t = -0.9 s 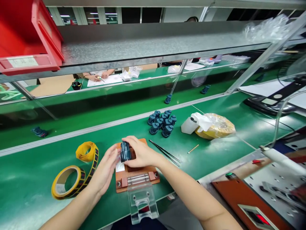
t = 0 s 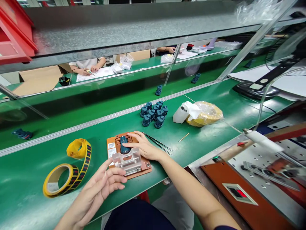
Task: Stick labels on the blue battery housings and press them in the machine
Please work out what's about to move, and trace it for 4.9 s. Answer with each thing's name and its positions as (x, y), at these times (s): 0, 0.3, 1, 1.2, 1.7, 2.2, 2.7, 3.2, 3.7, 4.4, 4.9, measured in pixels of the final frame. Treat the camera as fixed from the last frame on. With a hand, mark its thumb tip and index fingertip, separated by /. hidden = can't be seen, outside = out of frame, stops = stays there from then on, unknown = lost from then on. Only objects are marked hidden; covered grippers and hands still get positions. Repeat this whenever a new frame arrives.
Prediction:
black tweezers: (158, 143) (149, 137) (161, 128) (149, 125) (92, 128) (103, 124) (133, 125) stops
yellow label roll: (68, 170) (68, 170) (75, 170) (75, 167) (76, 173) (74, 170) (75, 167) (71, 166) stops
small dark logo label: hidden hidden hidden hidden (85, 151) (94, 144) (127, 149) stops
left hand: (106, 171)/(115, 156) (115, 156)/(121, 150) (90, 145)/(91, 143) (85, 146)/(84, 142) (80, 153)/(78, 153) (82, 145)/(84, 145) (94, 140)/(85, 133) (128, 177)/(129, 163) (127, 174)/(129, 163) (131, 174)/(130, 157) (132, 173)/(131, 152)
right hand: (132, 150)/(124, 147) (150, 139)/(147, 136) (161, 132)/(158, 130) (146, 128)/(143, 128) (86, 137)/(92, 134) (95, 133)/(102, 132) (128, 132)/(131, 132) stops

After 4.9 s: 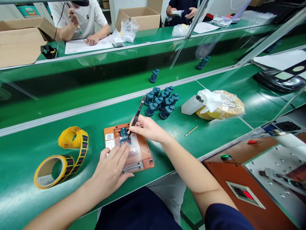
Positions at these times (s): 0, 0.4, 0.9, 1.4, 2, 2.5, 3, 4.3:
blue battery housing: (125, 137) (125, 137) (125, 137) (125, 137) (124, 138) (133, 134) (131, 136) (124, 139)
black tweezers: (136, 118) (155, 125) (162, 133) stops
clear hinged jig cover: (130, 152) (128, 150) (135, 188) (135, 190) stops
small dark logo label: (126, 142) (126, 142) (126, 142) (126, 142) (125, 141) (135, 142) (138, 143) (127, 142)
left hand: (132, 170)/(131, 147) (130, 156)/(118, 130) (122, 203)/(139, 199) (123, 186)/(132, 176) (109, 143)/(110, 132) (127, 126)/(129, 116) (124, 131)/(130, 120) (122, 122)/(122, 128)
right hand: (128, 128)/(131, 126) (160, 131)/(157, 128) (137, 149)/(127, 145) (131, 148)/(124, 145) (122, 150)/(129, 139) (132, 150)/(135, 132) (130, 145)/(138, 143) (120, 152)/(123, 133)

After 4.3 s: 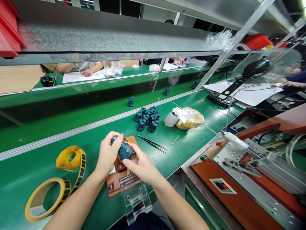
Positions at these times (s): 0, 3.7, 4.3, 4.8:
blue battery housing: (123, 149) hidden hidden outside

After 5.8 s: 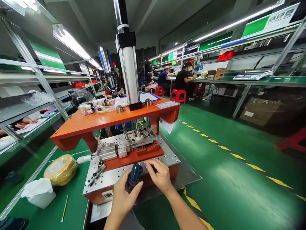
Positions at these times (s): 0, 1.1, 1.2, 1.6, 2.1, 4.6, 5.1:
right hand: (148, 163)/(145, 164) (149, 163)/(145, 165) (149, 163)/(146, 166) (150, 164)/(147, 166) (152, 152)/(149, 152) unknown

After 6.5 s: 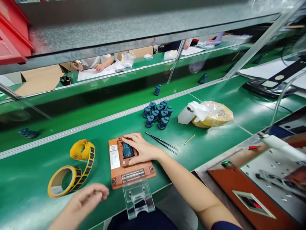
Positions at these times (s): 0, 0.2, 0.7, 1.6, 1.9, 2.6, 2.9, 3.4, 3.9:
black tweezers: (161, 142) (161, 142) (158, 140) (167, 126) (122, 131) (107, 130) (131, 125) (135, 129) (135, 129)
yellow label roll: (72, 171) (72, 171) (72, 171) (78, 167) (73, 174) (72, 177) (74, 170) (77, 165) (77, 165)
clear hinged jig cover: (139, 197) (139, 198) (130, 161) stops
small dark logo label: hidden hidden hidden hidden (87, 153) (91, 147) (120, 146) (128, 152) (128, 152)
left hand: (102, 192)/(108, 191) (118, 222)/(129, 213) (116, 156)/(126, 158) (92, 147)/(90, 143) (85, 152)/(82, 154) (79, 148)/(85, 150) (100, 143)/(96, 142) (124, 177)/(128, 163) (131, 186)/(135, 169)
right hand: (129, 164)/(121, 139) (131, 153)/(128, 137) (165, 145)/(165, 142) (159, 134)/(155, 131) (109, 139)/(110, 135) (94, 140)/(99, 137) (122, 134)/(126, 133) (129, 137)/(132, 137) (129, 137)/(132, 137)

